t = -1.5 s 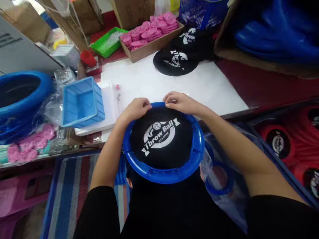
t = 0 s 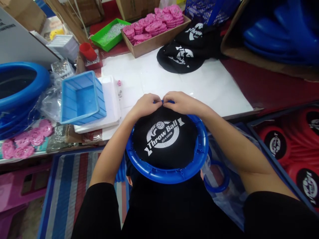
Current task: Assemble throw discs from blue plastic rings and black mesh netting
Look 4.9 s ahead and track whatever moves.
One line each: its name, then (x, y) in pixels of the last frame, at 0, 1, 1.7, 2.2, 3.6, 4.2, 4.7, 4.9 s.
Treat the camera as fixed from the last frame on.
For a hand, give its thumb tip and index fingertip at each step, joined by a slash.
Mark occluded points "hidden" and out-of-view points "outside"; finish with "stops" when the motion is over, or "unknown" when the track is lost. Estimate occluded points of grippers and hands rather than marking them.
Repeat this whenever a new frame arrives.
blue ring with black Throw Ball mesh: (167, 141) (171, 138) (166, 132) (166, 130) (167, 135) (165, 136) (169, 137) (171, 142)
left hand: (160, 104)/(162, 107) (157, 106)/(158, 108) (153, 100)/(155, 102) (157, 97)/(159, 99) (152, 111)/(152, 105) (156, 107)/(158, 106) (157, 115)/(159, 109) (164, 119)/(160, 115)
right hand: (164, 104)/(163, 107) (159, 106)/(159, 103) (178, 103)/(173, 103) (165, 98)/(166, 100) (169, 99)/(167, 102) (172, 110)/(165, 104) (172, 114)/(167, 112) (173, 116)/(173, 116)

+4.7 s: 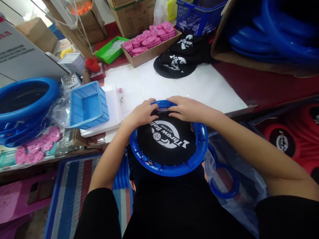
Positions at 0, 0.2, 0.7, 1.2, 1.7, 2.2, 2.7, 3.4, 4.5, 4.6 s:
blue ring with black Throw Ball mesh: (168, 137) (171, 142) (173, 146) (172, 146) (171, 144) (170, 144) (171, 147) (171, 144) (166, 137) (166, 137)
left hand: (156, 117)/(158, 112) (163, 120)/(159, 117) (158, 111)/(158, 113) (157, 111)/(158, 112) (158, 111)/(157, 112) (158, 111)/(157, 112) (158, 112)/(158, 114) (159, 115)/(163, 112) (153, 105)/(156, 107) (154, 106)/(156, 107)
right hand: (170, 115)/(166, 114) (171, 117)/(171, 117) (173, 109)/(174, 111) (172, 109)/(174, 113) (173, 110)/(176, 111) (174, 109)/(175, 112) (169, 110)/(165, 113) (165, 108)/(167, 111) (170, 108)/(166, 107) (166, 106)/(162, 106)

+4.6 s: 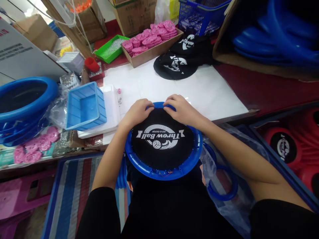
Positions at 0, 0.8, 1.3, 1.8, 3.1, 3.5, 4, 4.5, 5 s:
left hand: (152, 108)/(154, 109) (153, 107)/(154, 109) (152, 108)/(154, 110) (160, 109)/(163, 111) (156, 106)/(158, 108) (144, 116)/(145, 114) (151, 115)/(152, 115) (152, 110)/(154, 111) (152, 107)/(154, 107)
right hand: (164, 108)/(161, 108) (159, 107)/(158, 109) (161, 107)/(161, 108) (164, 110)/(164, 110) (167, 111)/(164, 108) (172, 125)/(165, 121) (170, 117)/(167, 114) (169, 120)/(167, 118) (172, 107)/(175, 110)

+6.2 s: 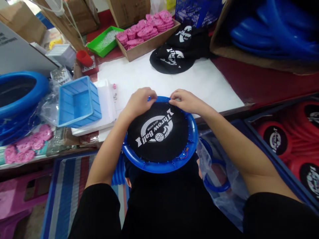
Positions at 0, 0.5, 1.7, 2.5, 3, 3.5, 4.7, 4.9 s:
blue ring with black Throw Ball mesh: (159, 134) (159, 131) (160, 131) (159, 130) (161, 132) (162, 127) (153, 121) (156, 126)
left hand: (154, 99)/(156, 101) (165, 106)/(167, 106) (152, 96)/(153, 98) (150, 98)/(154, 100) (133, 148)/(118, 140) (142, 147)/(141, 139) (150, 143)/(147, 138) (153, 145)/(148, 140)
right hand: (169, 101)/(171, 104) (169, 98)/(171, 101) (159, 101)/(156, 103) (161, 97)/(161, 99) (176, 96)/(172, 99) (185, 102)/(181, 99) (194, 106)/(189, 105) (222, 100)/(217, 95)

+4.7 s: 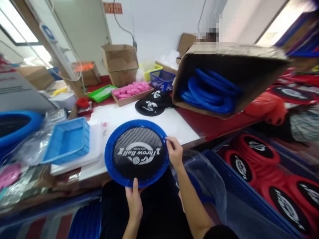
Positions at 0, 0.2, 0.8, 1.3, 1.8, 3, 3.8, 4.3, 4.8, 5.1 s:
blue ring with black Throw Ball mesh: (138, 153) (140, 158) (148, 163) (147, 159) (148, 154) (142, 153) (132, 149) (132, 149) (132, 149) (133, 144)
blue plastic cover ring: hidden hidden (212, 91) (242, 81) (211, 109) (193, 107) (132, 145) (133, 145) (134, 132) (136, 121)
left hand: (135, 177)/(132, 174) (138, 180)/(133, 176) (147, 185)/(142, 180) (150, 184)/(148, 181) (155, 180)/(154, 177) (146, 181)/(144, 177) (145, 183)/(149, 182) unknown
right hand: (168, 141)/(164, 140) (183, 136)/(180, 133) (215, 75)/(218, 73) (240, 108)/(237, 106) (199, 137)/(198, 140) (198, 142)/(196, 139) (151, 163)/(148, 155) (146, 168)/(137, 162) (147, 144)/(145, 137) (157, 136)/(151, 131)

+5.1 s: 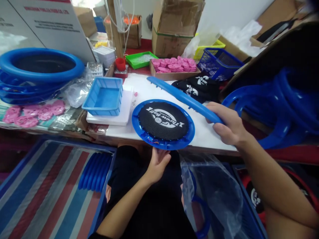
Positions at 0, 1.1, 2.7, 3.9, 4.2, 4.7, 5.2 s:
blue ring with black Throw Ball mesh: (163, 123) (167, 146) (169, 141) (147, 154) (121, 171) (111, 169) (174, 190)
blue plastic cover ring: (185, 100) (170, 138) (171, 138) (147, 151) (121, 160) (113, 158) (170, 184)
left hand: (170, 155)/(163, 141) (167, 166)/(164, 143) (162, 155)/(156, 153) (131, 170)/(128, 158) unknown
right hand: (211, 127)/(196, 117) (203, 166)/(182, 152) unknown

